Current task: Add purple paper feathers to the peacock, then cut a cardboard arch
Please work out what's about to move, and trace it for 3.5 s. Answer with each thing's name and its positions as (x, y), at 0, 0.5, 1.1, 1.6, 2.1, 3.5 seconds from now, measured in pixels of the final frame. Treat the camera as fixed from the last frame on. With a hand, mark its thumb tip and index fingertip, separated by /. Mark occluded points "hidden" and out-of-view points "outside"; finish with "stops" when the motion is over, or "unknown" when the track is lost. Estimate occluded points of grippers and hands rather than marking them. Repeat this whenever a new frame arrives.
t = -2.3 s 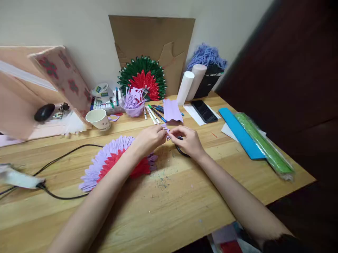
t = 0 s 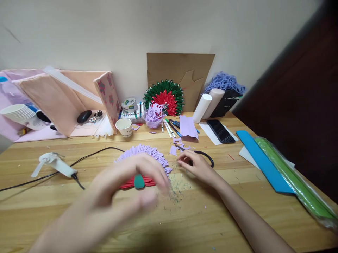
purple and red paper peacock: (140, 169) (140, 169) (138, 169) (139, 170) (151, 139) (181, 128)
right hand: (179, 161)/(178, 162) (169, 171)/(167, 171) (170, 168)/(173, 172) (172, 167)/(171, 170) (180, 159)/(175, 153) (197, 145)/(197, 144)

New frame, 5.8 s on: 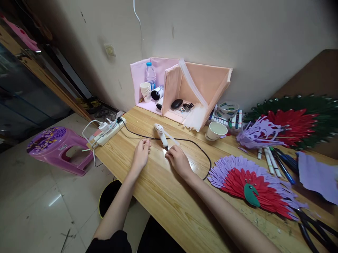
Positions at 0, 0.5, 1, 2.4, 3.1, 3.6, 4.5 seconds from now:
white hot glue gun: (161, 134) (161, 134) (161, 135) (180, 133) (188, 131) (183, 133) (180, 135)
left hand: (149, 140)/(150, 142) (169, 146)/(167, 149) (144, 136)/(148, 142) (162, 126)/(163, 128) (155, 124)/(155, 125) (168, 129)/(171, 128) (166, 129)/(167, 129)
right hand: (167, 155)/(166, 158) (166, 150)/(166, 150) (167, 143)/(169, 139) (176, 146)/(173, 148) (183, 143)/(179, 145) (179, 147)/(175, 146) (177, 148)/(172, 144)

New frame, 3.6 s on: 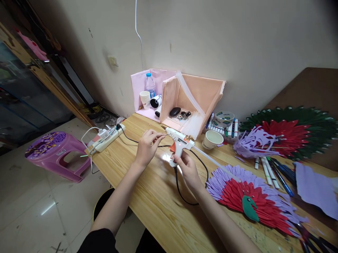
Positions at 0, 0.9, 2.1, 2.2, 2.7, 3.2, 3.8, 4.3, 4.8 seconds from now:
white hot glue gun: (179, 141) (177, 143) (180, 141) (180, 141) (193, 137) (224, 127) (213, 132) (208, 134) (205, 135)
left hand: (164, 137)/(167, 136) (163, 138)/(163, 137) (165, 136)/(163, 138) (164, 136)/(162, 139) (160, 141)/(159, 141) (152, 140)/(154, 140) (180, 185)/(187, 169) (176, 185)/(182, 169) (178, 184)/(188, 172)
right hand: (174, 155)/(172, 154) (172, 156)/(169, 152) (178, 154)/(173, 159) (177, 154)/(172, 159) (189, 148)/(183, 150) (218, 140)/(209, 136) (207, 143)/(199, 143) (201, 144)/(194, 145) (198, 146)/(191, 147)

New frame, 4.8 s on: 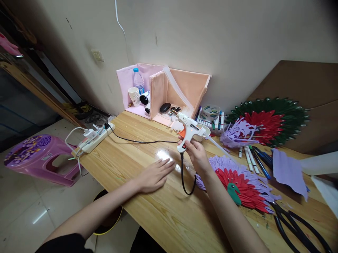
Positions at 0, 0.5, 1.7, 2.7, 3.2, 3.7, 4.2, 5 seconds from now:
white hot glue gun: (191, 129) (190, 130) (187, 130) (189, 135) (187, 134) (193, 135) (184, 138) (183, 139)
left hand: (168, 178)/(177, 166) (175, 154)/(173, 141) (151, 156)/(144, 144) (163, 152)/(165, 144) (177, 156)/(176, 162) (150, 145)/(153, 141) (152, 150)/(152, 142) (160, 155)/(162, 146)
right hand: (185, 141)/(179, 141) (184, 141)/(178, 141) (183, 141)/(178, 143) (184, 143)/(178, 146) (180, 145)/(176, 144) (186, 147)/(181, 144) (178, 149)/(175, 147) (178, 150)/(174, 150)

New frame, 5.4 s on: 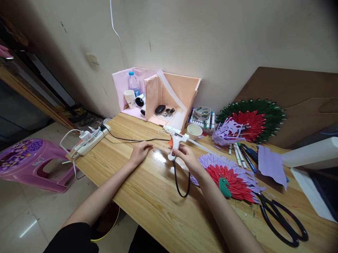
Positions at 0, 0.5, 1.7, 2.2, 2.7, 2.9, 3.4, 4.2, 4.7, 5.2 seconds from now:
white hot glue gun: (176, 138) (161, 132) (152, 134) stops
left hand: (152, 146)/(154, 147) (154, 149)/(158, 150) (177, 144)/(175, 143) (214, 149)/(214, 145) (190, 118)/(202, 120) (207, 105)/(222, 105) (245, 131)/(244, 125) (267, 104)/(271, 106) (210, 178)/(205, 158) (210, 183)/(205, 155)
right hand: (172, 149)/(169, 149) (157, 141)/(158, 142) (223, 161)/(217, 166) (208, 147)/(204, 142) (212, 117)/(207, 119) (231, 110)/(225, 111) (242, 117)/(231, 113) (277, 112)/(252, 102) (245, 176)/(242, 167) (245, 174)/(248, 174)

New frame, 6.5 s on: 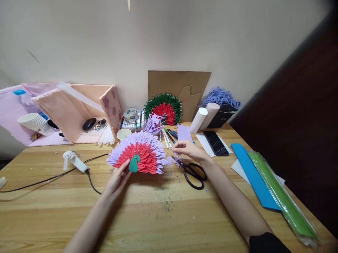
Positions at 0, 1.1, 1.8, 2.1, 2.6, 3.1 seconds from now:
purple and red paper peacock: (137, 153) (136, 159) (139, 161) (139, 162) (136, 162) hidden
small purple paper scraps: (174, 157) (175, 161) (158, 117) (152, 120) hidden hidden
left hand: (131, 161)/(131, 156) (129, 165)/(130, 161) stops
right hand: (171, 151)/(172, 151) (179, 167)/(176, 167) (159, 116)/(158, 116) (153, 120)/(154, 121) (172, 159)/(166, 156) (157, 143)/(153, 142)

